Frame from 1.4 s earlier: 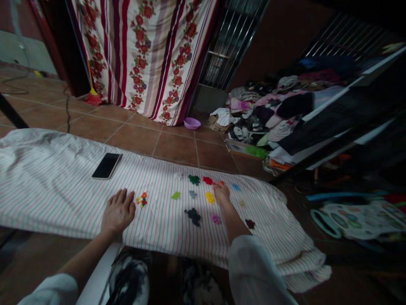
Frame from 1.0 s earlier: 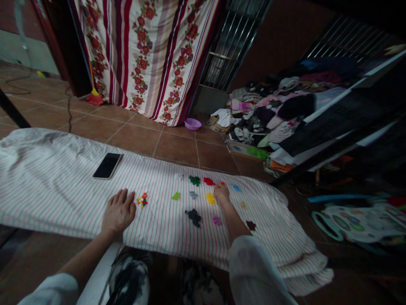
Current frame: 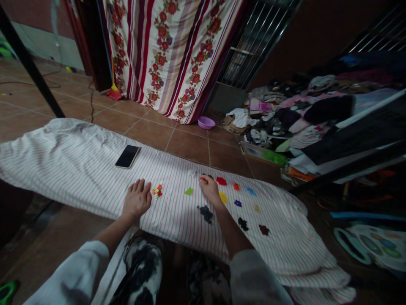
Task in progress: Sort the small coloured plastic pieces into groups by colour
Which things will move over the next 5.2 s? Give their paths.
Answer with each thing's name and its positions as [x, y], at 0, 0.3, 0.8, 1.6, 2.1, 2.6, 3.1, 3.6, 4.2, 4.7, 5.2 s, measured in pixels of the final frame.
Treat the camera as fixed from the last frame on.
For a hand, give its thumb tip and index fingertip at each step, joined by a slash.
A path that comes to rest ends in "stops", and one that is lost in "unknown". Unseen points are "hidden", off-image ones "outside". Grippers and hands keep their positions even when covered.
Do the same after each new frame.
small dark green plastic piece: [157, 194] [157, 194] [159, 193] [162, 188] [192, 179] [204, 176] [203, 176] [204, 176] hidden hidden hidden
right hand: [204, 180]/[201, 177] [177, 188]/[172, 188] [162, 191]/[157, 191] [165, 190]/[161, 187] [195, 182]/[192, 181] [205, 178]/[201, 177] [206, 181]/[200, 178] [205, 182]/[201, 181] [200, 183]/[195, 181] [166, 196]/[160, 193] [162, 195]/[160, 193]

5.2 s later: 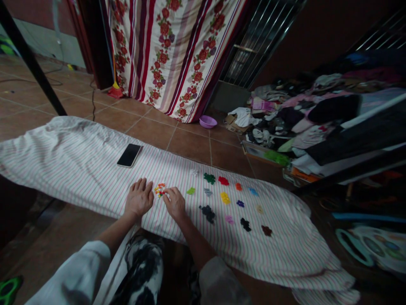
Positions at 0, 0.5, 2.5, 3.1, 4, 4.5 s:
small red plastic piece: [162, 194] [164, 193] [229, 184] [229, 183] hidden hidden
right hand: [165, 195]/[162, 192] [166, 195]/[165, 193] [232, 186]/[228, 183] [231, 186]/[229, 181] [225, 184]/[222, 179] [183, 187]/[179, 183]

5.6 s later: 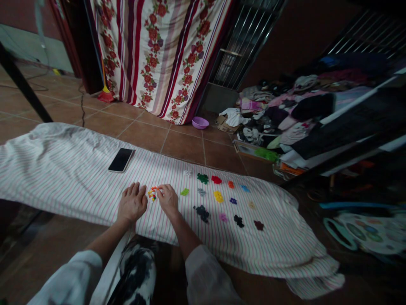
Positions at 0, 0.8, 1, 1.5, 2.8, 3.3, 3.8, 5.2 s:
small orange plastic piece: [158, 189] [163, 187] [163, 186] [162, 187] [232, 186] hidden hidden hidden
right hand: [159, 190]/[158, 189] [162, 190]/[161, 187] [163, 190]/[161, 185] [164, 188]/[162, 186] [236, 189]/[233, 186] unknown

